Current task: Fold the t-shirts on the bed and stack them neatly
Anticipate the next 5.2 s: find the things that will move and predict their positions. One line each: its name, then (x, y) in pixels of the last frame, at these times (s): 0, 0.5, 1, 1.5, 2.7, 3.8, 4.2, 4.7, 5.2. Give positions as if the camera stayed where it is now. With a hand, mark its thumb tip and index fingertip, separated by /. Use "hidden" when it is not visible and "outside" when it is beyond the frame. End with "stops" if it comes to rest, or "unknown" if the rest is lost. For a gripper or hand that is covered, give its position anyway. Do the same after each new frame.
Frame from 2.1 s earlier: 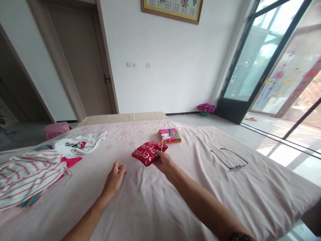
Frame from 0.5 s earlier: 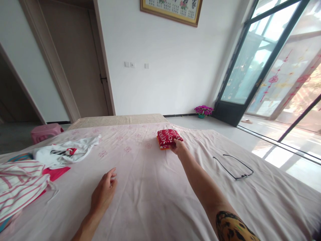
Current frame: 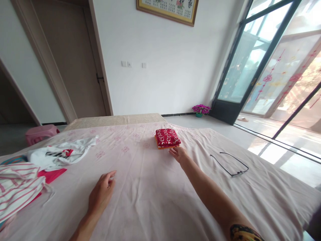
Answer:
white top with red stripes: (18, 189) (18, 189) (18, 189) (18, 189) (18, 189) (18, 189) (18, 189) outside outside
left hand: (112, 179)/(115, 173) (112, 180)/(117, 175) (112, 179)/(117, 175) (113, 179)/(117, 175) (113, 179)/(118, 175) (113, 179)/(118, 176) (110, 179)/(116, 173) (14, 180)/(20, 169) (52, 162)/(59, 155)
right hand: (174, 147)/(175, 145) (174, 146)/(170, 141) (171, 140)/(168, 139) (168, 138)/(166, 132) (167, 129)/(167, 126) (160, 138)/(158, 134) (148, 169)/(147, 160) (148, 170)/(146, 162) (149, 169)/(147, 163)

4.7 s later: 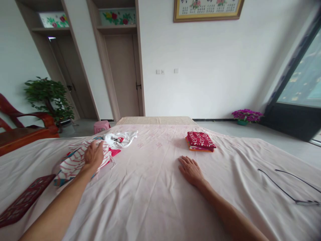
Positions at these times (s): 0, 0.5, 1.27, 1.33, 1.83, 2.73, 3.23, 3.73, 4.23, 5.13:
white top with red stripes: (80, 160) (94, 154) (142, 178) (141, 178) (139, 177) (148, 150) (156, 159) (155, 171) stops
left hand: (102, 149)/(103, 144) (123, 141)/(124, 139) (132, 165)/(134, 162) (129, 164)/(131, 161) (124, 164)/(122, 157) (123, 125)/(122, 124) (124, 175)/(124, 175) (143, 163)/(143, 162) (140, 156)/(138, 150) (134, 190)/(139, 179)
right hand: (181, 166)/(179, 160) (182, 166)/(180, 160) (184, 163)/(182, 159) (184, 164)/(182, 159) (182, 164)/(180, 158) (184, 122)/(185, 124) (197, 166)/(195, 167) (185, 154)/(181, 152) (175, 156)/(176, 150) (180, 166)/(179, 160)

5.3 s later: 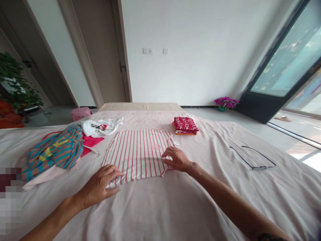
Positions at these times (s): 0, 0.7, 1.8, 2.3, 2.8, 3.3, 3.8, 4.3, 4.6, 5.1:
white top with red stripes: (139, 155) (143, 155) (141, 157) (141, 147) (142, 145) (144, 150) (144, 151) (144, 151) (144, 151) (140, 154)
left hand: (117, 185)/(123, 176) (138, 166)/(142, 156) (101, 189)/(108, 188) (108, 155)/(109, 157) (112, 150)/(109, 146) (110, 158)/(110, 152) (139, 163)/(142, 154) (128, 165)/(132, 153) (114, 153)/(117, 149) (118, 138)/(119, 133)
right hand: (163, 161)/(162, 158) (155, 160)/(152, 151) (175, 170)/(176, 172) (172, 148)/(171, 150) (171, 143)/(172, 138) (178, 150)/(177, 144) (154, 159)/(153, 148) (165, 155)/(164, 145) (173, 147)/(171, 143) (162, 134)/(159, 130)

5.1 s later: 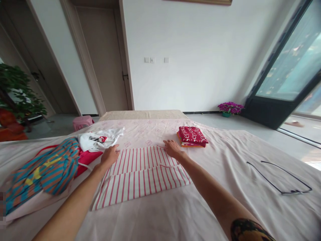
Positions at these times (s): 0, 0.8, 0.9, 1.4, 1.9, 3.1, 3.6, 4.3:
white top with red stripes: (142, 174) (145, 179) (145, 180) (146, 179) (147, 178) (147, 178) (148, 177) (150, 177)
left hand: (118, 152)/(119, 146) (117, 168)/(121, 166) (115, 168)/(119, 167) (116, 172)/(120, 171) (111, 173)/(116, 169) (109, 181)/(109, 175) (119, 183)/(122, 180) (118, 175)/(119, 177)
right hand: (166, 147)/(163, 142) (177, 156)/(172, 155) (180, 155)/(174, 154) (181, 156)/(176, 154) (188, 160)/(180, 160) (182, 171)/(184, 172) (181, 166)/(181, 165) (166, 167)/(163, 169)

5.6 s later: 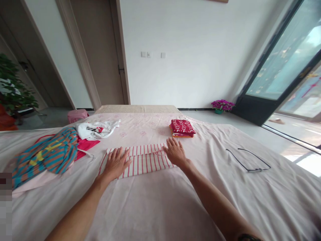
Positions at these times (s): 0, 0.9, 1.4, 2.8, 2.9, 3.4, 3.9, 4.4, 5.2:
white top with red stripes: (144, 160) (144, 160) (144, 160) (136, 161) (136, 161) (140, 159) (155, 159) (157, 159) (153, 159)
right hand: (164, 148)/(166, 141) (162, 154)/(165, 145) (163, 154)/(165, 145) (161, 153)/(162, 145) (158, 154)/(158, 145) (147, 166)/(144, 156) (163, 147)/(159, 145) (165, 146)/(161, 144) (158, 154)/(157, 148)

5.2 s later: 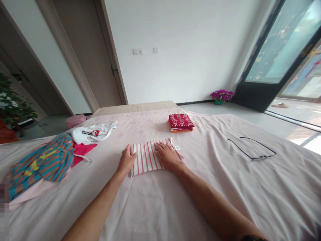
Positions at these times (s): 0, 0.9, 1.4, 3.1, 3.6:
white top with red stripes: (151, 157) (139, 156) (149, 159) (158, 155) (156, 157)
left hand: (137, 153)/(133, 146) (128, 152)/(128, 147) (149, 145)/(146, 138) (142, 176)/(155, 170) (147, 156)/(152, 156)
right hand: (156, 151)/(154, 145) (144, 164)/(145, 164) (154, 144)/(150, 149) (164, 149)/(166, 140) (159, 149)/(157, 138)

